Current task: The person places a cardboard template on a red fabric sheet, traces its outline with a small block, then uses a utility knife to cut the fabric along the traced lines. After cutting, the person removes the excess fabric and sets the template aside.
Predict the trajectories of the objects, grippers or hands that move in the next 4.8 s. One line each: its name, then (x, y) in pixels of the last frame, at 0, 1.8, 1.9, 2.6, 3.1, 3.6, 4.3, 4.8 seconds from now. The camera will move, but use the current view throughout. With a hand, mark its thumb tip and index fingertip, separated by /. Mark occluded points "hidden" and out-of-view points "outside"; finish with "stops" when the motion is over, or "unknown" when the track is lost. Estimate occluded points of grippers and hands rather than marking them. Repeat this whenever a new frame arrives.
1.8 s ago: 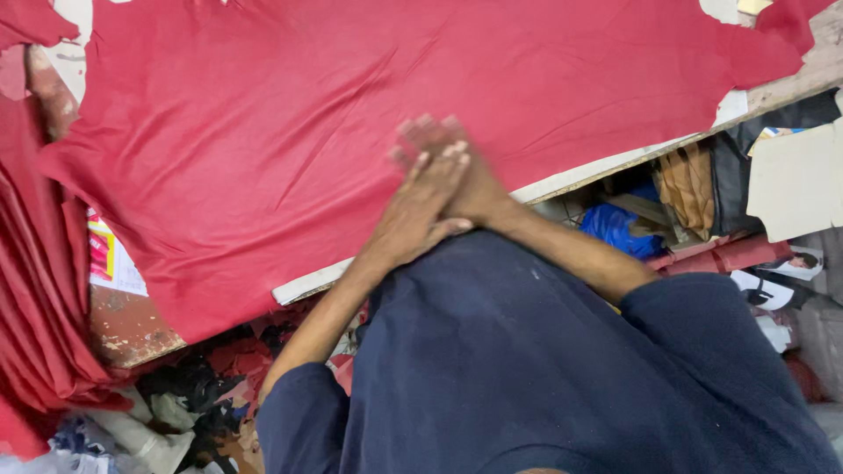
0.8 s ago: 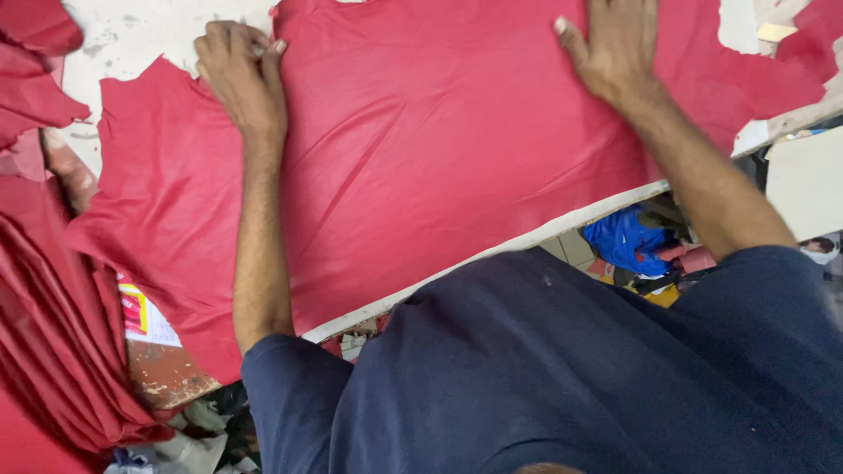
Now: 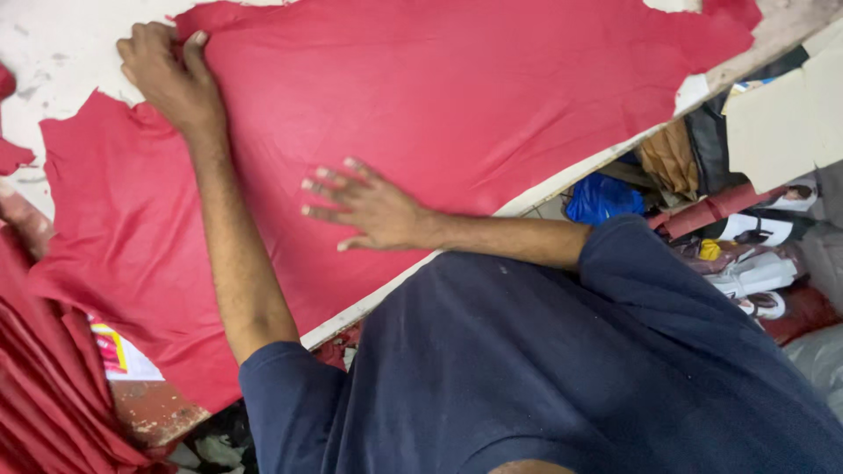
cream cardboard template with tape: hidden hidden outside outside (328, 124) (356, 171) (341, 172) (338, 155)
small yellow chalk block: outside outside outside outside outside outside (478, 132) (438, 87)
left hand: (197, 32)/(180, 41) (714, 86)/(719, 72) (797, 50)/(804, 30) unknown

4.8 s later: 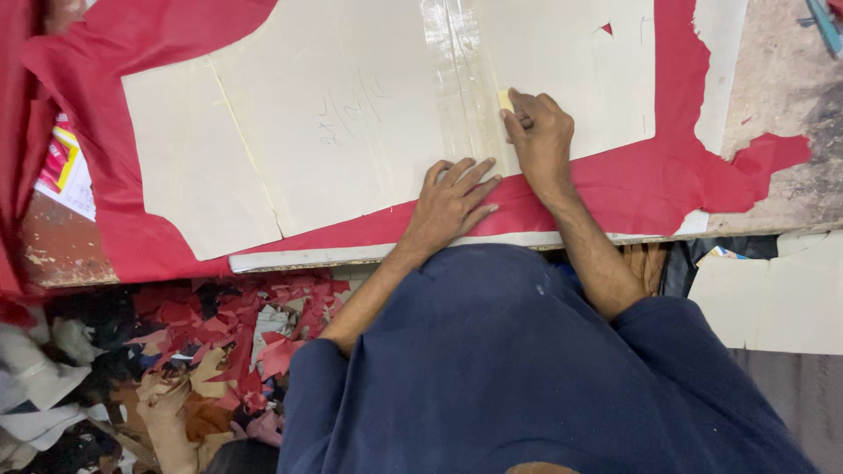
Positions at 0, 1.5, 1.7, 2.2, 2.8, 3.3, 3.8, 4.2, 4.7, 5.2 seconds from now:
cream cardboard template with tape: (395, 103) (384, 83) (384, 83) (402, 90) (489, 50) (508, 111) (541, 125) (554, 122) (550, 130) (550, 114)
small yellow chalk block: (506, 101) hidden (785, 27) (788, 67) (788, 67) (788, 67) hidden hidden hidden hidden
left hand: (496, 208)/(497, 177) (451, 202)/(456, 177) (413, 204)/(408, 183) (398, 209)/(407, 193) (501, 247)/(500, 230) (485, 257)/(459, 219) (479, 239)/(448, 204) (491, 207)/(464, 172) (481, 198)/(449, 165) (482, 216)/(473, 200)
right hand: (504, 112)/(512, 90) outside (773, 22)/outside (641, 80)/(672, 51) (710, 179)/(715, 156) (626, 216)/(636, 193) (653, 217)/(681, 194) (656, 186)/(692, 158) (653, 190)/(689, 157) (658, 200)/(692, 174)

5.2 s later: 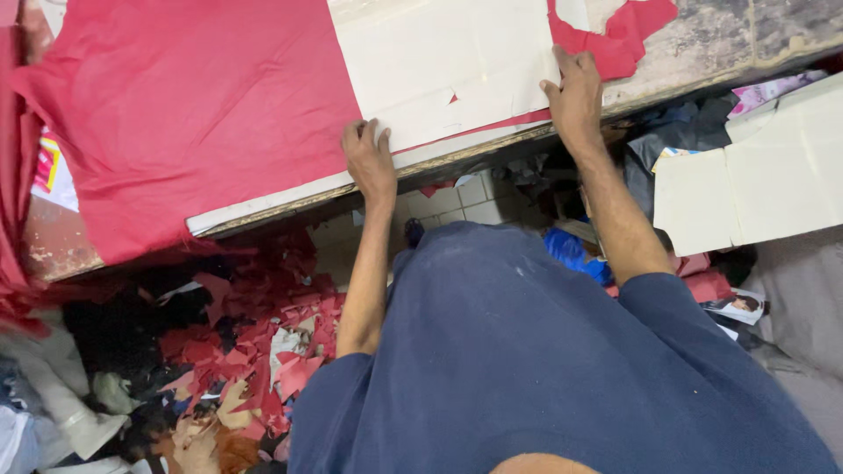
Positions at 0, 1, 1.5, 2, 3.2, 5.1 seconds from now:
small yellow chalk block: hidden hidden hidden outside (549, 1) hidden
left hand: (387, 132)/(373, 117) (390, 155)/(381, 134) (387, 158)/(387, 141) (462, 114)/(450, 90) (549, 99)/(529, 0) (396, 123)/(410, 61)

